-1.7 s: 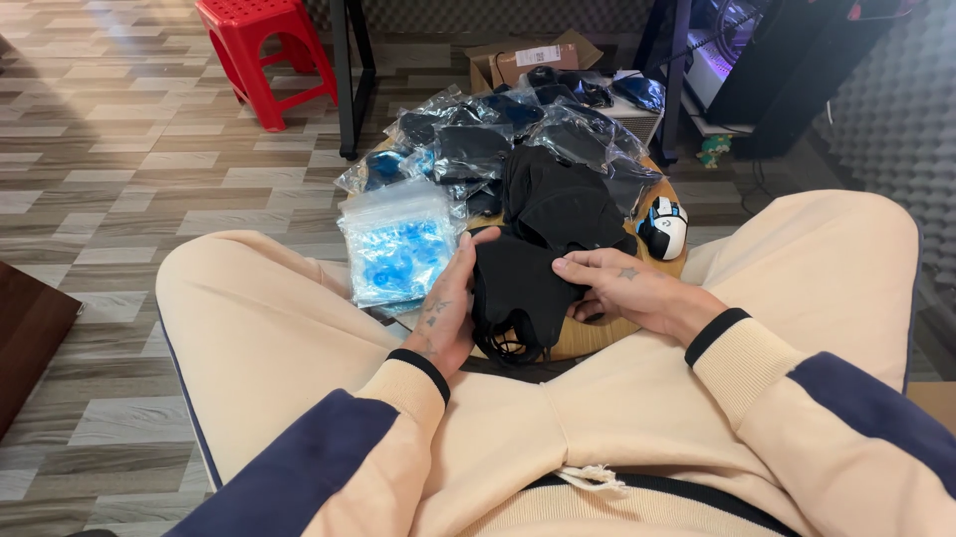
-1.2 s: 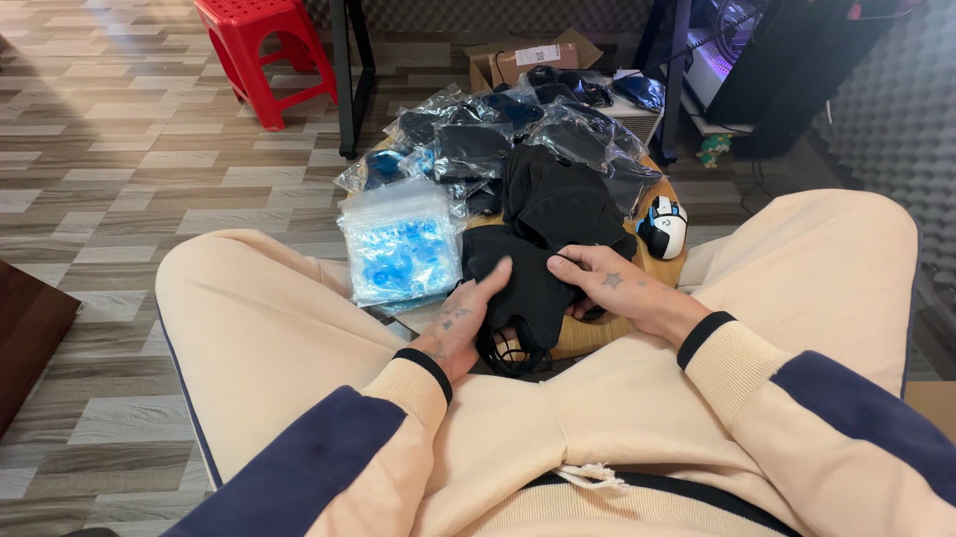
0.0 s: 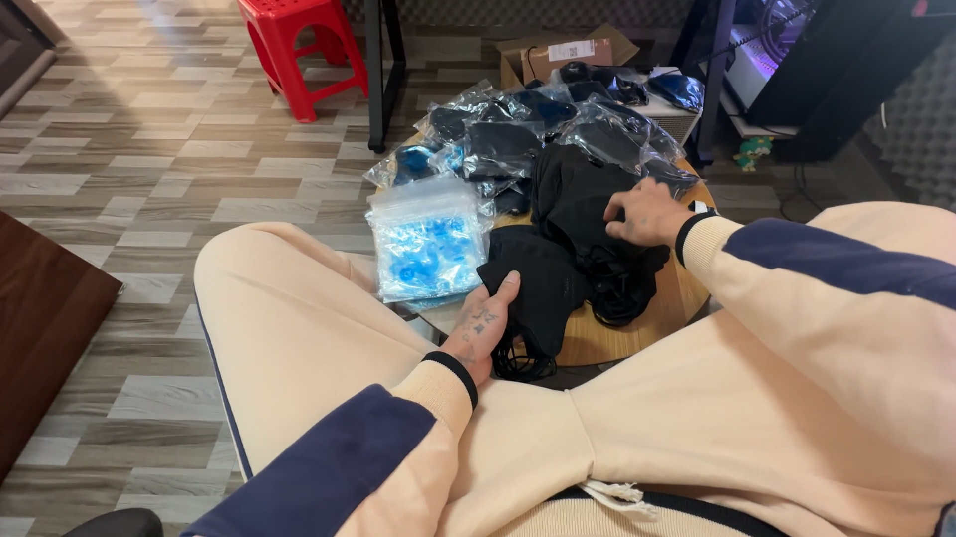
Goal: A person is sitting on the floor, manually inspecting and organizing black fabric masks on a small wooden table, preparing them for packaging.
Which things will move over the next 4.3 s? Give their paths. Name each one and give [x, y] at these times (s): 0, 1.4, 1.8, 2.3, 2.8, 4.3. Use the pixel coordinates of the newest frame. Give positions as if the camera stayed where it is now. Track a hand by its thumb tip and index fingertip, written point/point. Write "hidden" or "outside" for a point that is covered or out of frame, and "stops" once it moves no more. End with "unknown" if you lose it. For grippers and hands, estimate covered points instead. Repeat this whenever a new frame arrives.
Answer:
black fabric mask: [590, 216] [546, 292] hidden hidden hidden hidden
left hand: [528, 259]/[497, 277] [519, 248]/[514, 262] [532, 242]/[509, 266] [501, 236]/[530, 229] [540, 256]/[529, 269] [525, 261]/[494, 269]
right hand: [610, 228]/[609, 220] [584, 266]/[588, 263] [583, 264]/[582, 261] [585, 264]/[569, 283] [578, 260]/[572, 281] [641, 210]/[639, 198]

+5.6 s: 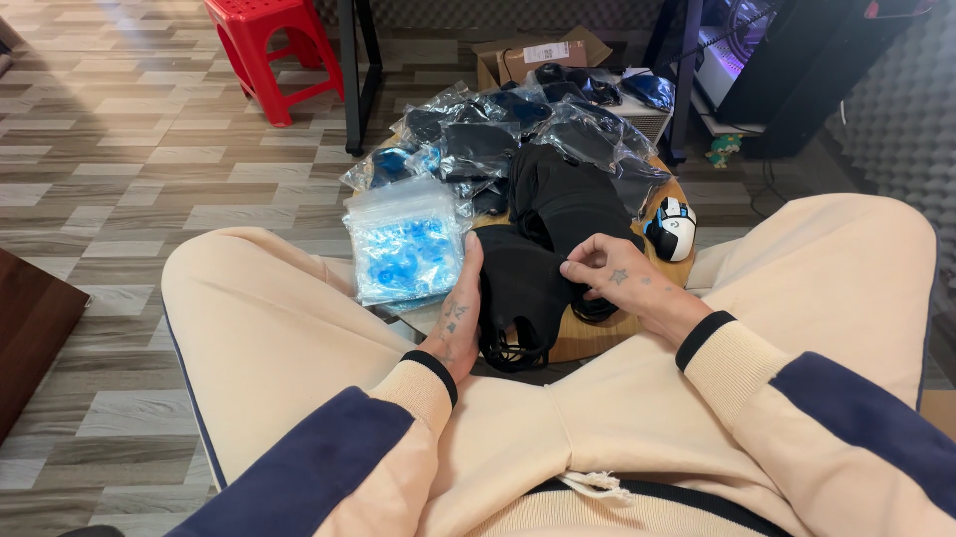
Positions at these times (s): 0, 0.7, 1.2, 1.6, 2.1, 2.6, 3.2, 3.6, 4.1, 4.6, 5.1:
small stack of black masks: [520, 301] [524, 286] [526, 300] [509, 296] [512, 294] [508, 293] [508, 292] [518, 303] [530, 299] [534, 294] [544, 302]
black fabric mask: hidden hidden hidden [574, 228] [580, 229] [591, 218] [523, 301] [526, 291] hidden hidden hidden
left hand: [482, 216]/[481, 251] [466, 227]/[494, 218] [516, 240]/[491, 263] [493, 262]/[467, 278] [495, 263]/[471, 278] [490, 255]/[467, 273] [511, 243]/[468, 266] [511, 234]/[490, 263] [506, 241]/[481, 262] [486, 230]/[516, 223] [520, 266]/[505, 259]
right hand: [566, 269]/[569, 263] [559, 258]/[550, 271] [556, 256]/[552, 271] [589, 248]/[592, 245] [612, 236]/[618, 225] [644, 191]/[641, 185] [565, 267]/[562, 262] [562, 261]/[567, 265] [561, 257]/[565, 254] [566, 250]/[559, 279] [563, 249]/[559, 269]

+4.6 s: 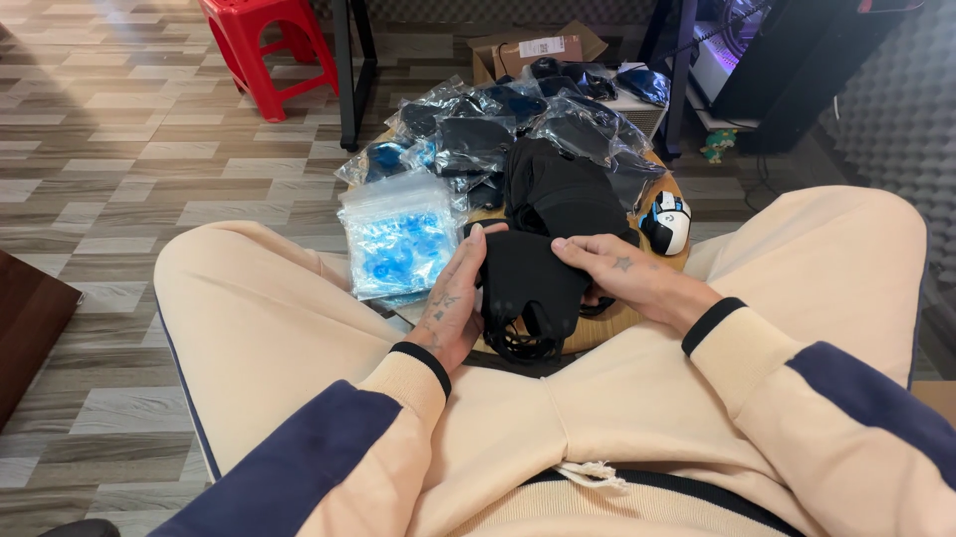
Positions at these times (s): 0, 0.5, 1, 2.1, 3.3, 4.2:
small stack of black masks: [529, 286] [539, 295] [553, 262] [566, 250] [586, 197] [542, 239]
clear plastic bag: hidden hidden hidden [407, 236] [509, 262] [540, 235]
left hand: [480, 222]/[511, 215] [515, 259]/[500, 252] [515, 245]/[500, 245] [370, 231]/[377, 224] [528, 239]/[521, 236] [561, 219]/[552, 127]
right hand: [561, 242]/[554, 272] [558, 242]/[554, 262] [555, 252]/[572, 239] [570, 241]/[586, 229] [599, 204]/[597, 185] [573, 240]/[581, 239]

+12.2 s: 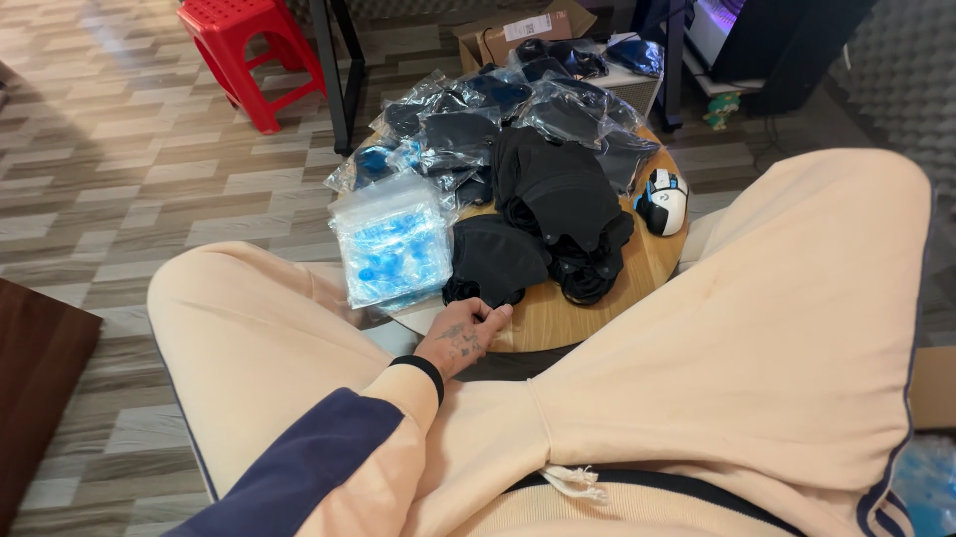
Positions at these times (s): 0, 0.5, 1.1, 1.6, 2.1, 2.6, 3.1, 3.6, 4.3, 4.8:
thick bundle of black masks: hidden hidden [448, 229] [481, 237] [498, 247] stops
black fabric mask: hidden hidden hidden hidden hidden [563, 199] [571, 200] [517, 281] [493, 281] [490, 279]
left hand: [505, 308]/[495, 332] [498, 319]/[488, 340] [494, 312]/[486, 332] [503, 312]/[497, 330] [504, 310]/[498, 328] [506, 303]/[500, 321] [505, 282]/[500, 294] [515, 277]/[487, 281] [476, 270]/[461, 280] [475, 270]/[468, 268]

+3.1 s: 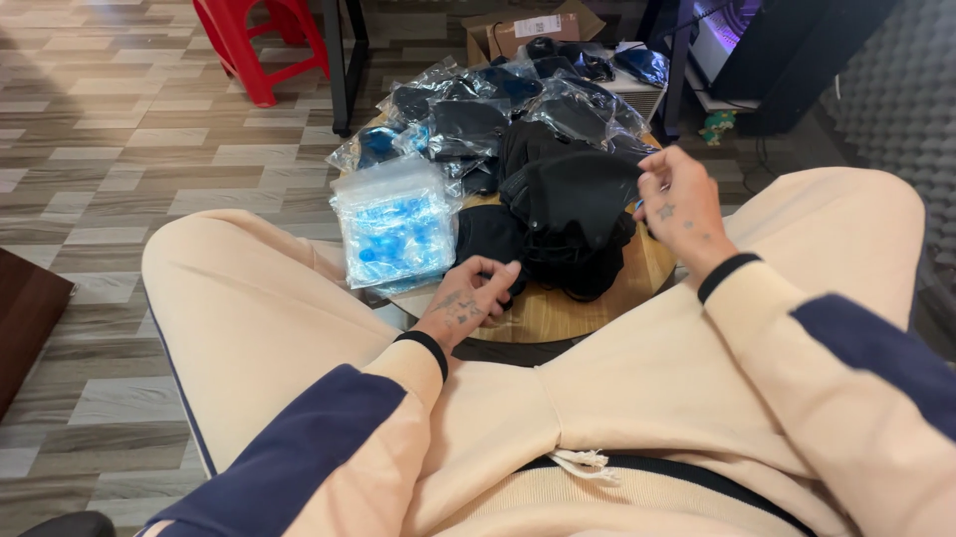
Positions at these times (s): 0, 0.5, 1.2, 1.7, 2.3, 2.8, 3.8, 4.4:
black fabric mask: [583, 194] [527, 265] [497, 266] [499, 263] [503, 269] [496, 267] [512, 288] [517, 284]
black fabric mask: hidden hidden [567, 194] [567, 194] [572, 200] [588, 186] [525, 282] [526, 278]
left hand: [516, 266]/[506, 279] [533, 257]/[495, 264] [486, 253]/[465, 263] [491, 249]/[477, 251] [499, 247]/[479, 256] [486, 243]/[465, 251] [484, 226]/[481, 244] [471, 219]/[500, 209]
right hand: [648, 178]/[640, 171] [579, 246]/[568, 243] [591, 242]/[578, 240] [594, 212]/[585, 204] [608, 195]/[618, 170] [648, 167]/[644, 159] [556, 263]/[558, 255] [556, 256]/[540, 262]

